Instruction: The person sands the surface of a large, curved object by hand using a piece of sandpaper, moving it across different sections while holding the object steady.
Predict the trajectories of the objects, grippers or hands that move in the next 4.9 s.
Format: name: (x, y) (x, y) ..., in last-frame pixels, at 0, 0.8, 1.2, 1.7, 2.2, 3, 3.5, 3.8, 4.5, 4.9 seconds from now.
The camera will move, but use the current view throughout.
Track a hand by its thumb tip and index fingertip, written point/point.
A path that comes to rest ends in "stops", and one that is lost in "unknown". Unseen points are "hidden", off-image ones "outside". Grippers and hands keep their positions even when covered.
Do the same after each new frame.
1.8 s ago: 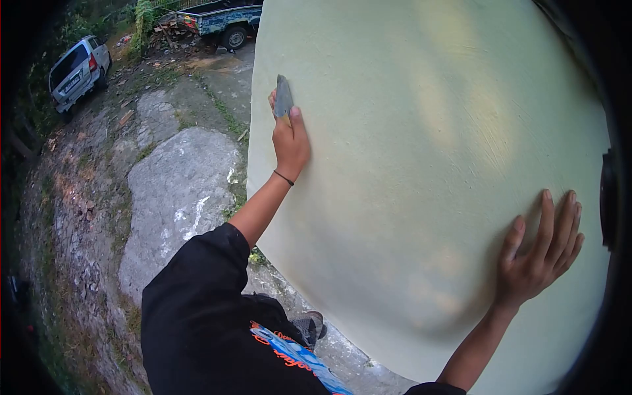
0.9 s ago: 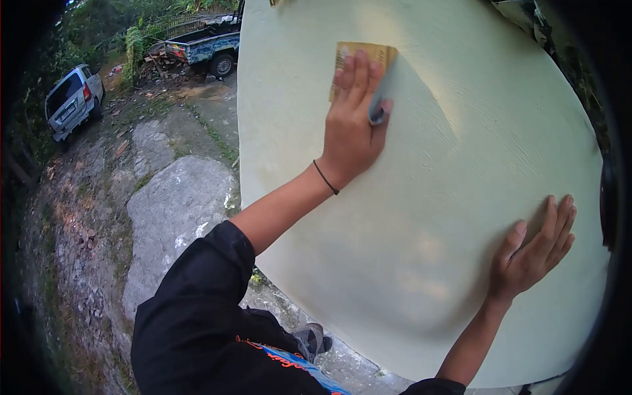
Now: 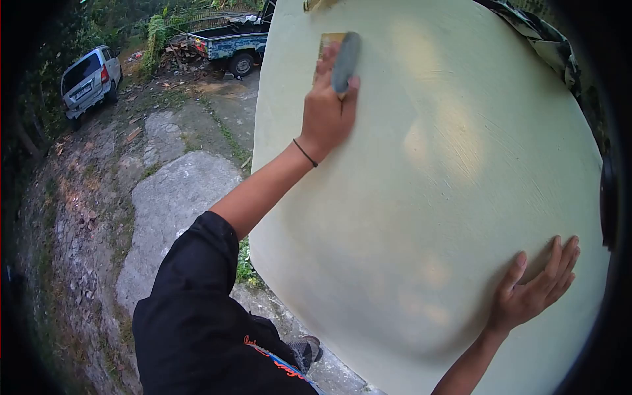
tan and grey sandpaper sheet: (338, 61) hidden hidden (296, 148) (302, 278) (270, 272) (317, 301) (302, 282) (283, 237) (286, 118)
left hand: (361, 90)/(357, 65) (315, 72)/(308, 93) (321, 108)/(313, 124) (322, 166)/(316, 172) (298, 283)/(300, 288) (266, 271)/(269, 276) (313, 289)/(307, 303) (296, 263)/(289, 281) (271, 235)/(285, 231) (284, 142)/(280, 112)

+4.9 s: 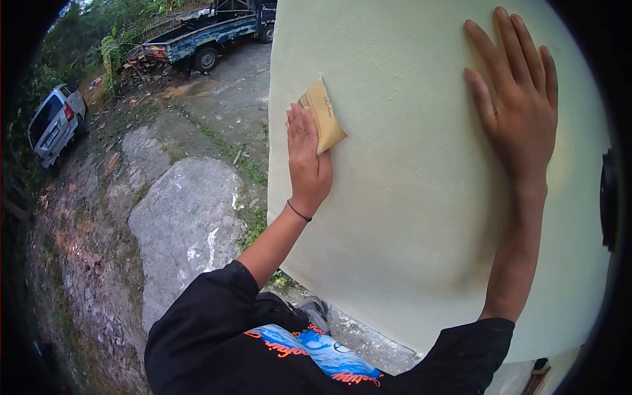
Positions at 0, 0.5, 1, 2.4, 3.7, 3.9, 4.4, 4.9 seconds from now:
tan and grey sandpaper sheet: (320, 117) (334, 130) (318, 107) (335, 149) (333, 71) (325, 81) (330, 79) (328, 19)
left hand: (323, 147)/(312, 109) (341, 156)/(337, 122) (329, 116)/(314, 87) (346, 164)/(339, 136) (352, 115)/(336, 81) (339, 107)/(327, 78) (339, 112)/(333, 81) (353, 61)/(340, 26)
right hand: (481, 73)/(475, 35) (450, 90)/(441, 63) (462, 89)/(452, 67) (466, 94)/(455, 74) (456, 101)/(447, 78) (453, 99)/(446, 77) (454, 101)/(448, 81) (455, 104)/(447, 85)

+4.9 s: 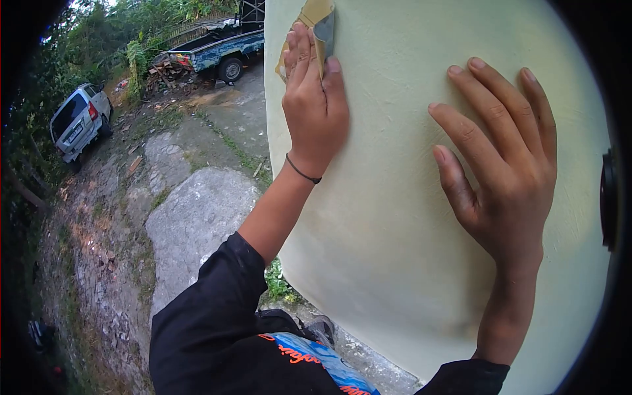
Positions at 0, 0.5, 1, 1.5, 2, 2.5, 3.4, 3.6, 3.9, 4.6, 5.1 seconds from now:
tan and grey sandpaper sheet: (311, 38) (303, 57) (300, 75) (331, 153) (358, 187) (373, 205) (381, 184) (311, 67) (391, 216) (312, 48) (337, 70)
left hand: (343, 86)/(325, 44) (332, 111)/(318, 73) (328, 120)/(313, 88) (345, 196)/(340, 161) (364, 216)/(363, 182) (369, 215)/(370, 181) (360, 190)/(373, 152) (331, 123)/(327, 85) (373, 223)/(391, 194) (347, 101)/(335, 61) (364, 133)/(353, 86)

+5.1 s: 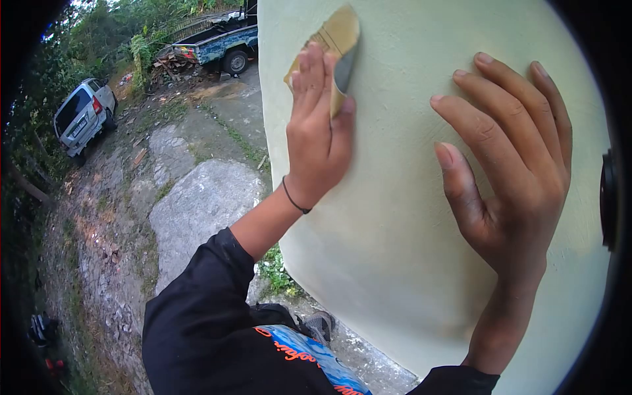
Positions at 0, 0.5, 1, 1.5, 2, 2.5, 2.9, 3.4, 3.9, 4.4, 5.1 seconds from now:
tan and grey sandpaper sheet: (329, 57) (361, 98) (404, 188) (392, 174) (392, 173) (386, 197) (377, 246) (355, 243) (382, 252) (386, 251) (395, 200)
left hand: (359, 123)/(347, 74) (373, 161)/(374, 115) (389, 197)/(403, 164) (372, 183)/(395, 145) (370, 186)/(392, 150) (369, 205)/(385, 178) (360, 247)/(376, 224) (344, 246)/(355, 220) (366, 252)/(374, 222) (373, 260)/(388, 231) (381, 216)/(388, 179)

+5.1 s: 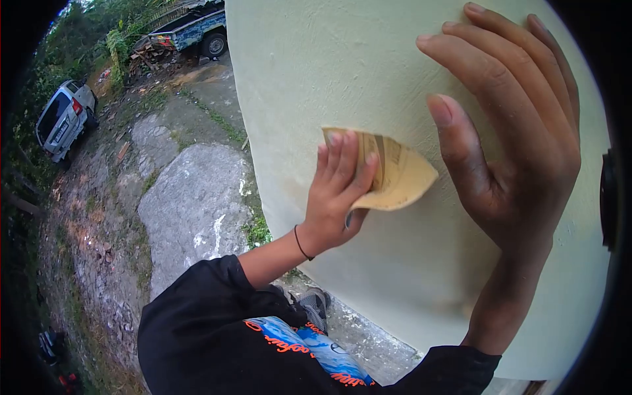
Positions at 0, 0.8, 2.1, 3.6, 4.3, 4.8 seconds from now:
tan and grey sandpaper sheet: (380, 168) (307, 143) (326, 183) (340, 218) (275, 140) (291, 161)
left hand: (366, 187)/(372, 146) (315, 177)/(312, 142) (331, 201)/(329, 167) (334, 222)/(334, 192) (295, 159)/(292, 151) (304, 178)/(297, 160)

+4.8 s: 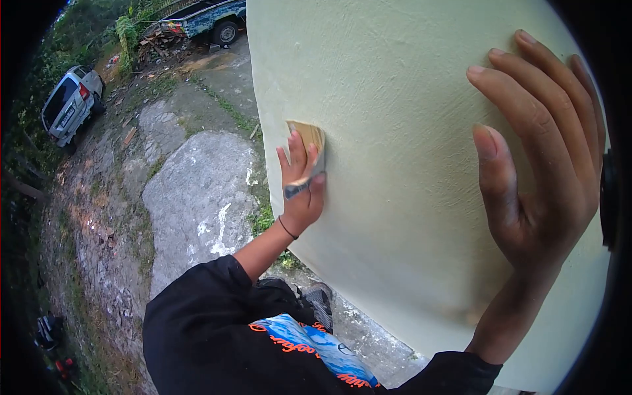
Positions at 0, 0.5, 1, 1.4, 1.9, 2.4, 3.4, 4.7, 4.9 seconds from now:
tan and grey sandpaper sheet: (307, 156) (319, 172) (325, 191) (337, 196) (314, 167) (318, 173) (321, 153) (336, 120) (324, 49)
left hand: (320, 174)/(314, 155) (324, 186)/(321, 157) (328, 201)/(326, 172) (334, 211)/(339, 185) (326, 188)/(325, 167) (331, 194)/(330, 172) (334, 178)/(336, 155) (346, 146)/(346, 117) (350, 110)/(344, 82)

